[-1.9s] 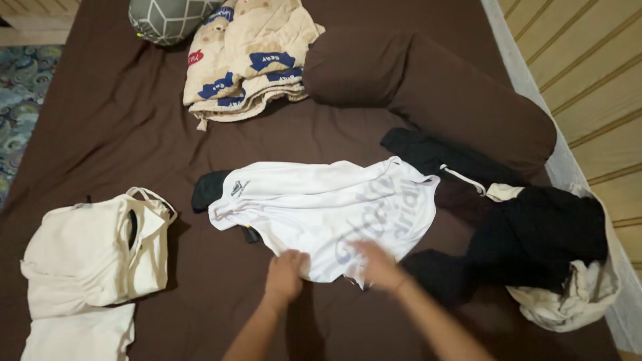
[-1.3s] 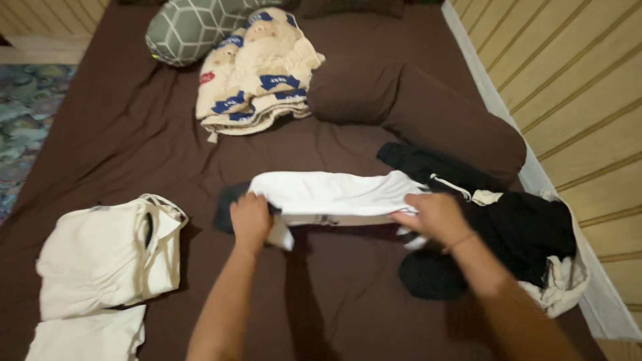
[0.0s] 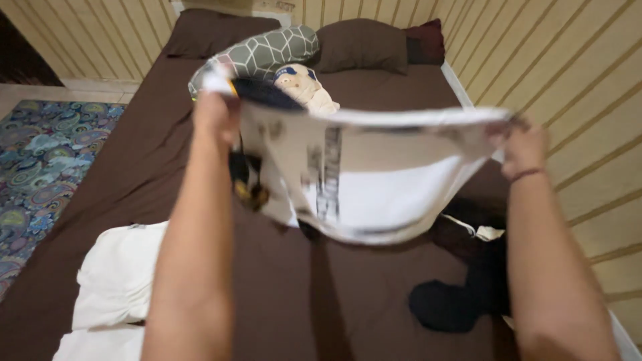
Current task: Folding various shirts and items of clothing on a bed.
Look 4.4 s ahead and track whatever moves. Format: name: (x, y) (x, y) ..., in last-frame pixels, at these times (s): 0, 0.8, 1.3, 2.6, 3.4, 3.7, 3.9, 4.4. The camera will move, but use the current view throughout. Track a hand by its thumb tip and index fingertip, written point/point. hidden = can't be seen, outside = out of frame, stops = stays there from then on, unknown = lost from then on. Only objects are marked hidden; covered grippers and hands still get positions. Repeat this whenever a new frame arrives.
white soccer jersey with black collar: (361, 175) (325, 228) (323, 263) (326, 240) (332, 245) (330, 247) (329, 252) (333, 251)
left hand: (220, 70)/(223, 71) (232, 280)/(240, 275) (211, 347)/(209, 350) (266, 263)/(263, 244) (255, 193)/(243, 188) (262, 196)/(242, 191) (266, 200)/(265, 204) (241, 222)/(243, 220)
right hand: (510, 121)/(512, 108) (442, 273)/(436, 264) (446, 326)/(443, 322) (334, 281)/(334, 259) (411, 210)/(415, 201) (395, 204)/(391, 186) (398, 206)/(396, 205) (425, 223)/(420, 219)

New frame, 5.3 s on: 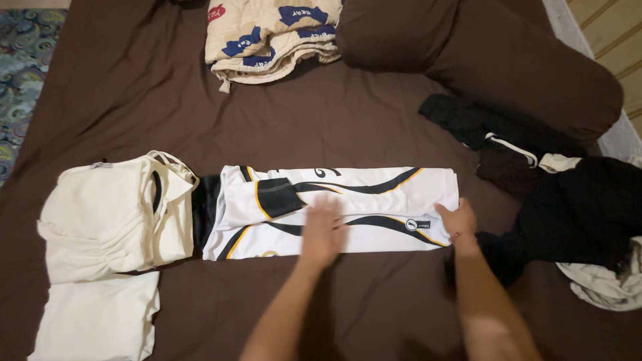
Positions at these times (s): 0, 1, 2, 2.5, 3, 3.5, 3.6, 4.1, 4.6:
white soccer jersey with black collar: (331, 213) (299, 212) (244, 204) (250, 207) (160, 210) (75, 216) (78, 220) (106, 238) (106, 238)
left hand: (345, 226)/(337, 199) (335, 210)/(332, 192) (198, 211)/(226, 183) (210, 210)/(218, 204) (129, 215)/(155, 188) (49, 231)/(73, 202) (52, 234)/(74, 204) (88, 263)/(15, 282) (213, 208)/(173, 194)
right hand: (435, 205)/(452, 202) (359, 209)/(369, 188) (243, 215)/(249, 183) (276, 208)/(294, 186) (132, 269)/(109, 243) (185, 267)/(179, 235) (198, 273)/(191, 244) (249, 279)/(246, 251) (348, 278)/(361, 239)

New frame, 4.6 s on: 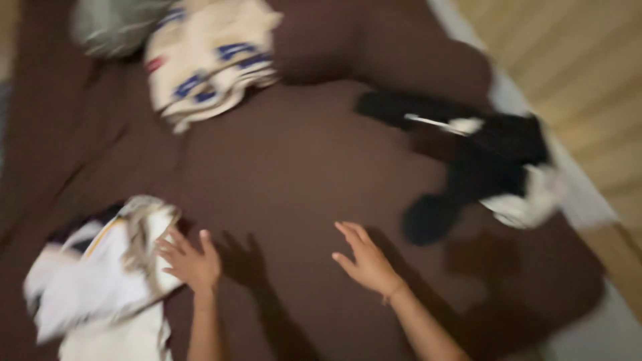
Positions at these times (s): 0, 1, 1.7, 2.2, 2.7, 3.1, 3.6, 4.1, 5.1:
black top with white trim: (416, 112) (399, 130) (385, 143) (399, 158) (364, 108) (329, 185) (316, 190) (309, 141) (323, 168)
left hand: (207, 232)/(168, 228) (409, 167)/(390, 146) (391, 190)/(378, 177) (436, 138)/(405, 92) (410, 187)/(367, 97) (334, 158)/(340, 122) (236, 233)/(244, 196) (87, 192)/(117, 183) (219, 147)/(222, 133)
right hand: (334, 256)/(337, 222) (441, 152)/(444, 147) (422, 172)/(417, 174) (458, 82)/(453, 55) (415, 92)/(402, 36) (367, 254)/(330, 126) (435, 113)/(407, 104) (470, 121)/(473, 99) (472, 157)/(476, 145)

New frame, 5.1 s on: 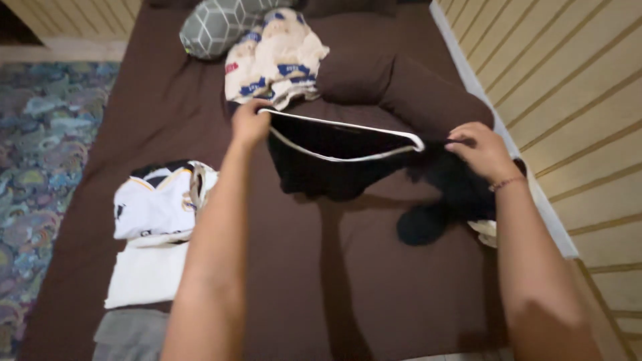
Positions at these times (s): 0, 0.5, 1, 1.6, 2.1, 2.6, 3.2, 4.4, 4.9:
black top with white trim: (336, 160) (367, 206) (333, 216) (332, 227) (340, 212) (340, 217) (333, 220) (297, 202) (205, 238)
left hand: (264, 111)/(268, 102) (306, 148)/(313, 136) (299, 289)/(305, 260) (286, 281)/(290, 282) (295, 189)/(287, 172) (291, 170)/(290, 175) (305, 208)/(298, 189) (264, 208)/(274, 200) (158, 238)/(175, 220)
right hand: (449, 149)/(453, 140) (362, 253)/(360, 249) (367, 249)/(363, 240) (389, 252)/(387, 255) (384, 195)/(384, 182) (373, 174)/(371, 170) (373, 192)/(385, 186) (287, 217)/(285, 199) (215, 269)/(202, 252)

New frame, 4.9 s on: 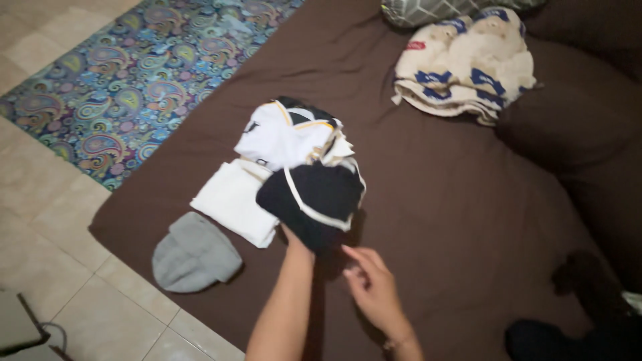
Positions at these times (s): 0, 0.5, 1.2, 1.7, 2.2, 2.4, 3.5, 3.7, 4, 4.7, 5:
black top with white trim: (313, 204) (296, 134) (287, 150) stops
black blouse with ties: (572, 341) (572, 341) (572, 341) (572, 341) (572, 341) outside outside outside (601, 347) outside (634, 352)
left hand: (299, 196)/(319, 186) (262, 158)/(286, 150) (293, 187)/(300, 189) (444, 219)/(426, 207) (550, 276)/(527, 262) (551, 277)/(531, 263) outside outside outside (544, 159)/(567, 145) (475, 133)/(495, 105)
right hand: (348, 274)/(345, 249) (373, 302)/(372, 288) (383, 308)/(389, 285) outside/(572, 360) outside outside outside outside outside outside outside

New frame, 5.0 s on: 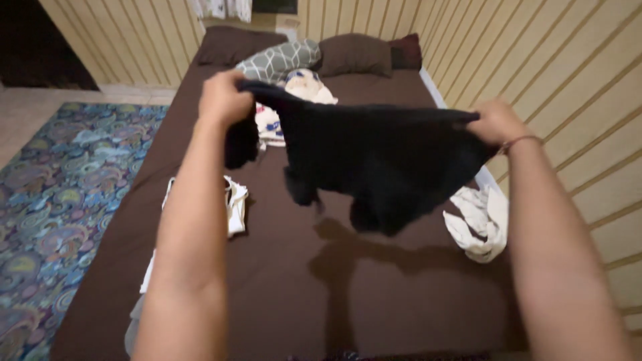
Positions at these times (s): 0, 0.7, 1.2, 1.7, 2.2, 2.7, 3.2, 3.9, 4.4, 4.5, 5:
black blouse with ties: (366, 155) (350, 120) (344, 225) (346, 247) (343, 235) (347, 234) (351, 234) (352, 236) (347, 236) (344, 235) (353, 239)
left hand: (246, 95)/(249, 81) (265, 100)/(260, 82) (274, 260)/(280, 254) (267, 287)/(277, 278) (268, 241)/(269, 236) (332, 257)/(338, 233) (314, 194)/(294, 178) (310, 226)/(318, 222) (307, 217)/(304, 199) (302, 217)/(304, 209) (311, 214)/(307, 204)
right hand: (456, 127)/(463, 123) (431, 114)/(426, 96) (400, 256)/(395, 247) (411, 280)/(410, 280) (398, 255)/(395, 235) (395, 250)/(395, 235) (398, 250)/(397, 233) (402, 247)/(400, 233) (352, 194)/(348, 192) (366, 192)/(369, 196) (405, 246)/(405, 231)

